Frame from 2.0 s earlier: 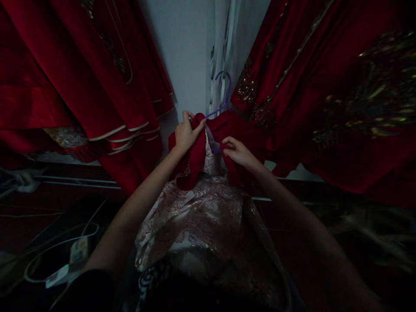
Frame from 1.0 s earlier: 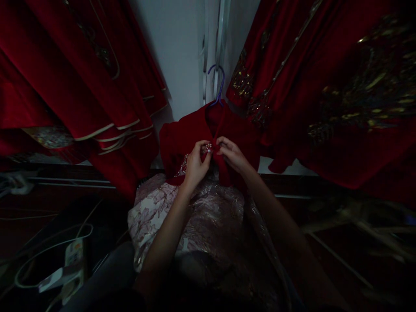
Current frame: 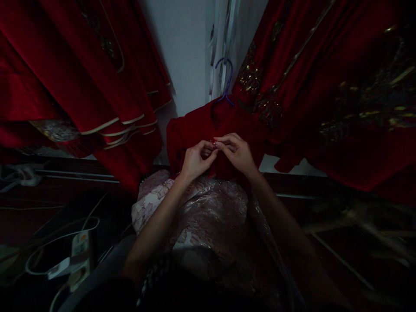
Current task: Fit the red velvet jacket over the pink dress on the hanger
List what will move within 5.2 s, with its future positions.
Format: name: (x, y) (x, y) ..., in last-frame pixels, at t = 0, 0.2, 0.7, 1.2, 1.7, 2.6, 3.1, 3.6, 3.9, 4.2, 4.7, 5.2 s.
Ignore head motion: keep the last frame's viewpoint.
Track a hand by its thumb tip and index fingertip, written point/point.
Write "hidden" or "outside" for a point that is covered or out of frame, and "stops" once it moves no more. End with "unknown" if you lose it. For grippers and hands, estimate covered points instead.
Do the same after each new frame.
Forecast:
left hand: (216, 151)/(214, 149) (216, 150)/(216, 149) (217, 150)/(217, 151) (215, 150)/(219, 149) (210, 165)/(212, 159) (206, 165)/(198, 152) (204, 163)/(196, 153) (197, 155)/(194, 151) (197, 156)/(195, 152) (196, 153)/(195, 150) (205, 177)/(202, 168) (197, 174)/(194, 164)
right hand: (218, 145)/(215, 141) (219, 146)/(217, 141) (220, 148)/(221, 137) (220, 154)/(226, 141) (216, 181)/(212, 168) (216, 175)/(216, 165) (207, 157)/(207, 148) (201, 153)/(199, 144) (201, 152)/(197, 146) (201, 150)/(195, 148) (217, 177)/(214, 169) (227, 176)/(223, 169)

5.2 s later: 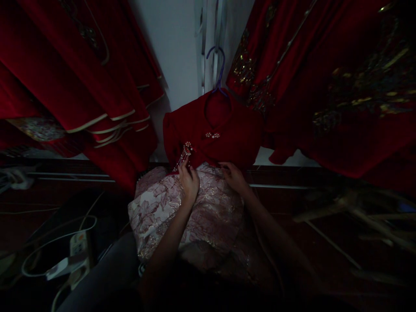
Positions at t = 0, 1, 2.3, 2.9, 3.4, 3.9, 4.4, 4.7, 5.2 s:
right hand: (223, 170)/(219, 163) (214, 158)/(214, 158) (203, 168)/(202, 165) (200, 169)/(198, 166) (199, 165)/(198, 163) (198, 163)/(197, 161) (197, 166)/(197, 162) (196, 165)/(197, 162) (203, 164)/(205, 161)

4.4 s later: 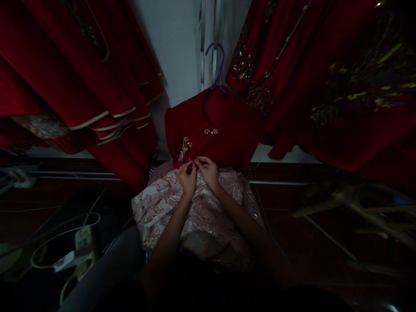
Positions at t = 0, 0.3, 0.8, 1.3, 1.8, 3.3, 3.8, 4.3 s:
left hand: (194, 165)/(193, 162) (194, 165)/(193, 162) (195, 166)/(191, 161) (196, 164)/(193, 163) (194, 166)/(192, 163) (194, 165)/(192, 162) (193, 165)/(193, 164) (190, 142)/(193, 142)
right hand: (197, 162)/(197, 158) (196, 161)/(197, 158) (203, 160)/(205, 157) (203, 160)/(203, 158) (198, 163)/(197, 160) (199, 161)/(197, 160) (199, 161)/(198, 161) (208, 162)/(206, 160)

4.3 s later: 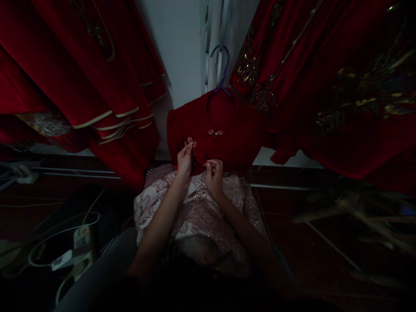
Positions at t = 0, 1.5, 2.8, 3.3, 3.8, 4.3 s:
red velvet jacket: (215, 131) (216, 136) (217, 114) (170, 154) (174, 159) (174, 159)
pink brocade dress: (198, 209) (198, 209) (198, 209) (204, 192) stops
left hand: (192, 144)/(195, 143) (220, 132)/(219, 132) (168, 112)/(168, 112) (168, 147)/(167, 141) (192, 105)/(189, 110) (173, 118)/(172, 123)
right hand: (209, 165)/(207, 162) (214, 163)/(214, 162) (256, 107)/(261, 114) (260, 115)/(263, 125) (270, 113)/(264, 115) (278, 115)/(275, 116)

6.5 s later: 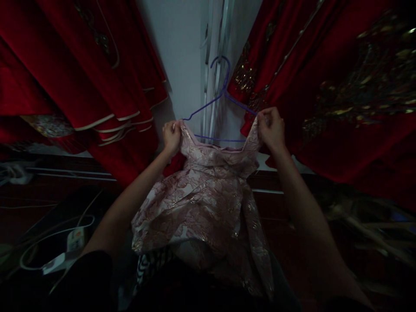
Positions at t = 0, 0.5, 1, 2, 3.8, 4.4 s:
red velvet jacket: (176, 164) (176, 164) (176, 164) hidden (191, 126) (208, 128)
pink brocade dress: (203, 199) (202, 197) (202, 199) (202, 198) (197, 208) (197, 208)
left hand: (180, 123)/(182, 127) (169, 130)/(171, 134) (180, 119)/(181, 120) unknown
right hand: (260, 113)/(259, 114) (260, 113)/(259, 113) (254, 116)/(254, 118) (255, 116)/(256, 119) (217, 130)/(226, 127) (277, 120)/(274, 116)

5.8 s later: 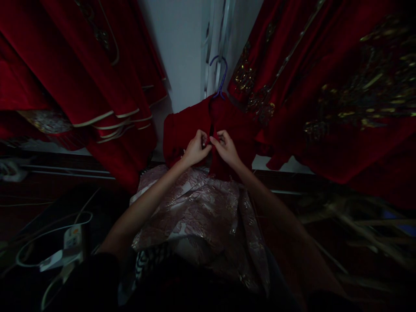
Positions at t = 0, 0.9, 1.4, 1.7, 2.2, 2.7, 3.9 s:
left hand: (209, 146)/(208, 139) (204, 147)/(201, 146) (205, 146)/(203, 145) (207, 147)/(205, 145) (208, 148)/(207, 146) (209, 146)/(212, 144) (187, 153)/(184, 148)
right hand: (211, 138)/(216, 138) (207, 143)/(206, 139) (210, 143)/(207, 139) (210, 145)/(208, 138) (209, 146)/(208, 139) (211, 167)/(216, 145) (197, 154)/(196, 147)

